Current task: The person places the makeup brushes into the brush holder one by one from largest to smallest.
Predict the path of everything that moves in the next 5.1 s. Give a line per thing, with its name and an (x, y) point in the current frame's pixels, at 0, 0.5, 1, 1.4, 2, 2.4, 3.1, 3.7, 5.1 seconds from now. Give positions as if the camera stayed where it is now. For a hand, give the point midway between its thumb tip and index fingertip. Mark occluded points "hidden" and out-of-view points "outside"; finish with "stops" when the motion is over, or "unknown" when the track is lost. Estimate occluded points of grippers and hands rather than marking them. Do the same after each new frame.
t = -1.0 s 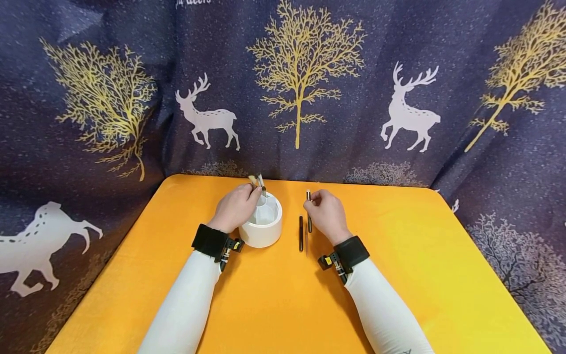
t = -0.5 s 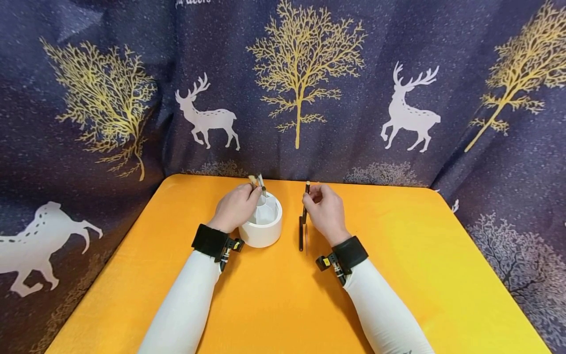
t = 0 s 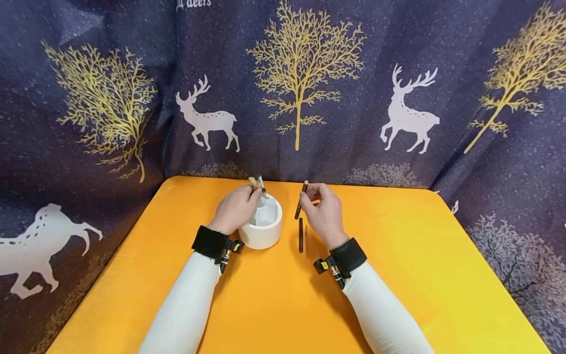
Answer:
black makeup brush: (302, 200) (296, 195) (289, 197) (285, 200) (276, 210) stops
right hand: (304, 192) (301, 190) (294, 192) (290, 196) (285, 195) (289, 193) (297, 198) (302, 212) (304, 238)

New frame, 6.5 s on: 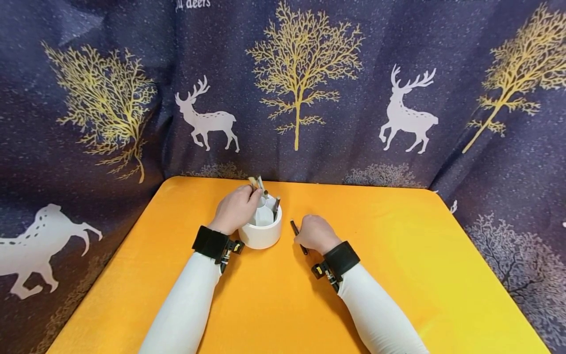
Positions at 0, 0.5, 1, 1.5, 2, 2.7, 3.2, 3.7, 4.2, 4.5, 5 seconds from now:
dark brown makeup brush: (299, 237) (300, 235) (304, 223) (306, 207) (305, 196) (298, 192) (292, 193) (289, 195) (284, 200) (277, 210) (277, 210)
right hand: (300, 242) (301, 240) (302, 229) (305, 211) (305, 200) (296, 194) (290, 197) (288, 199) (284, 201) (282, 200) (289, 197)

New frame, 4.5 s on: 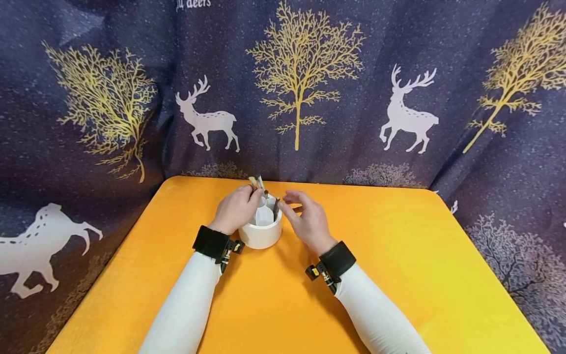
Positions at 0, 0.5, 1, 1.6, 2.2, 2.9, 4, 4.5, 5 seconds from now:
thin pink makeup brush: (307, 248) (307, 248) (307, 248) (307, 248) (307, 248) (307, 248) (304, 244) (301, 238) (299, 226)
right hand: (282, 200) (289, 196) (292, 204) (294, 216) (296, 223) (298, 239) (299, 237) (299, 236) (297, 226)

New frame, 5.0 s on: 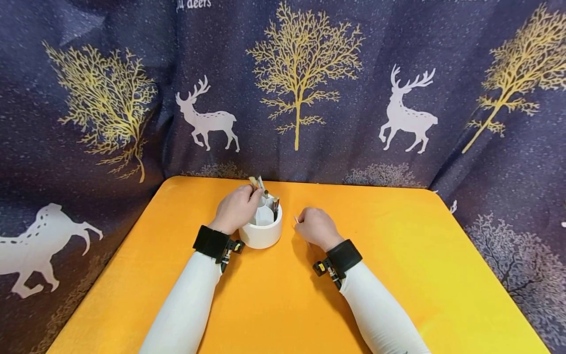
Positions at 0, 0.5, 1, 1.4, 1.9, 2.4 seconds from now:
thin pink makeup brush: (299, 225) (297, 211) (296, 203) (294, 201) (288, 200) (282, 204)
right hand: (297, 226) (297, 211) (296, 199) (294, 195) (289, 197) (285, 201)

